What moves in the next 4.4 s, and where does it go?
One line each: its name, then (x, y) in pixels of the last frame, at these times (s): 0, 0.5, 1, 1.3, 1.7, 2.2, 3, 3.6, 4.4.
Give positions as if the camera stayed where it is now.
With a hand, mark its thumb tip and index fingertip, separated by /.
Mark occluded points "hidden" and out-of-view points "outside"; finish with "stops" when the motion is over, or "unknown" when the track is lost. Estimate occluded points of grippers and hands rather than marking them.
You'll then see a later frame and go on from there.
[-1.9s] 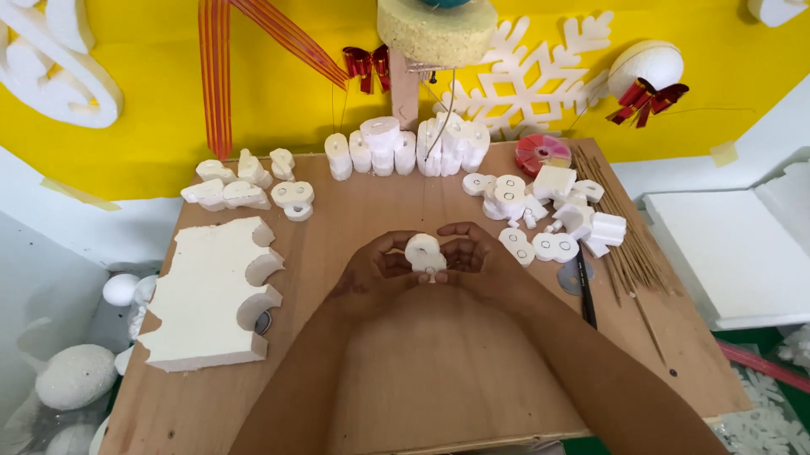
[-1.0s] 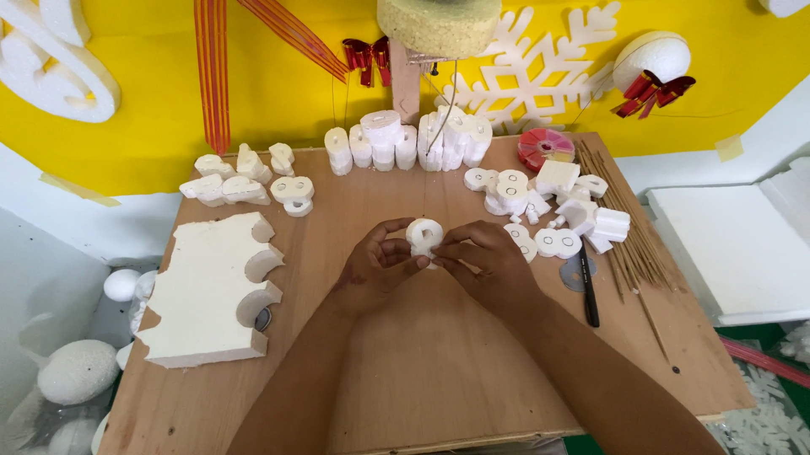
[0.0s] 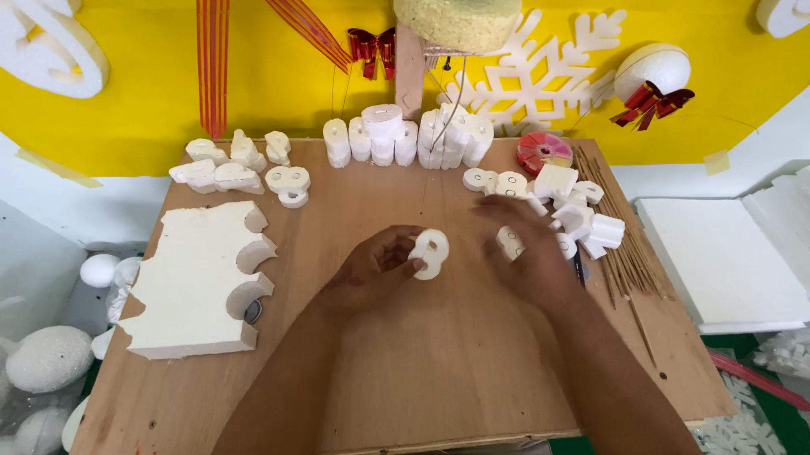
white foam figure eight with cut-out holes: (429, 254) (418, 263) (407, 269) (409, 277) (389, 266) (298, 172) stops
left hand: (421, 262)/(426, 233) (372, 222)/(383, 196) (384, 251)/(389, 231) (385, 254)/(389, 231) (393, 269)/(392, 236) (392, 257)/(387, 228) (378, 267)/(375, 238) (392, 269)/(392, 232) (394, 257)/(397, 233)
right hand: (488, 239)/(473, 212) (432, 297)/(428, 236) (432, 292)/(413, 269) (430, 292)/(410, 270) (401, 291)/(391, 265) (288, 190)/(304, 166) (277, 192)/(300, 158) (348, 296)/(331, 255) (541, 215)/(547, 189)

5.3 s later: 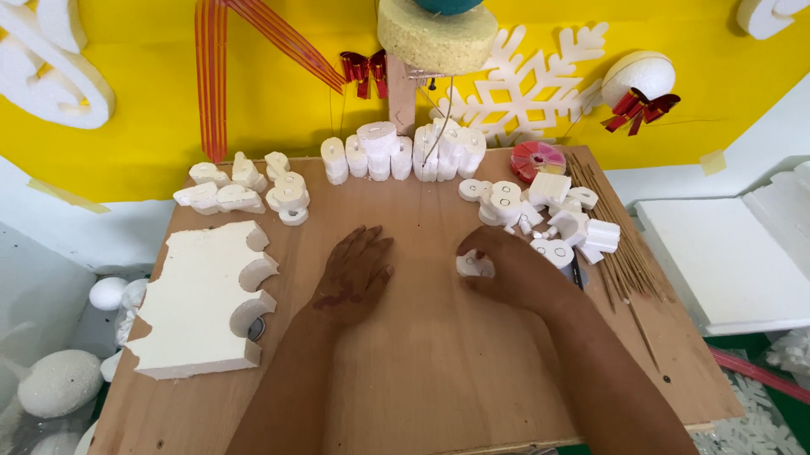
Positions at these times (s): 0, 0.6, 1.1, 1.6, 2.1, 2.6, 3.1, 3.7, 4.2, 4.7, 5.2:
white foam figure eight with drawn circles: (475, 265) (456, 274) (456, 274) (438, 277) (415, 280) (427, 267) (426, 260) (425, 252) (424, 244) stops
white foam figure eight with drawn circles: (552, 252) (541, 249) (537, 250) (531, 267) stops
left hand: (385, 265)/(388, 243) (384, 265)/(386, 242) (384, 267)/(388, 243) (385, 266)/(386, 243) (396, 272)/(395, 267) (407, 279)/(412, 268) (403, 278)/(409, 257) (404, 279)/(411, 253) (404, 279)/(410, 250) (403, 280)/(413, 254) (407, 280)/(415, 260)
right hand: (472, 284)/(460, 256) (542, 266)/(527, 242) (538, 268)/(527, 235) (451, 293)/(435, 270) (416, 303)/(414, 264) (427, 295)/(427, 248) (429, 284)/(430, 244) (434, 272)/(427, 261) (435, 262)/(426, 251) stops

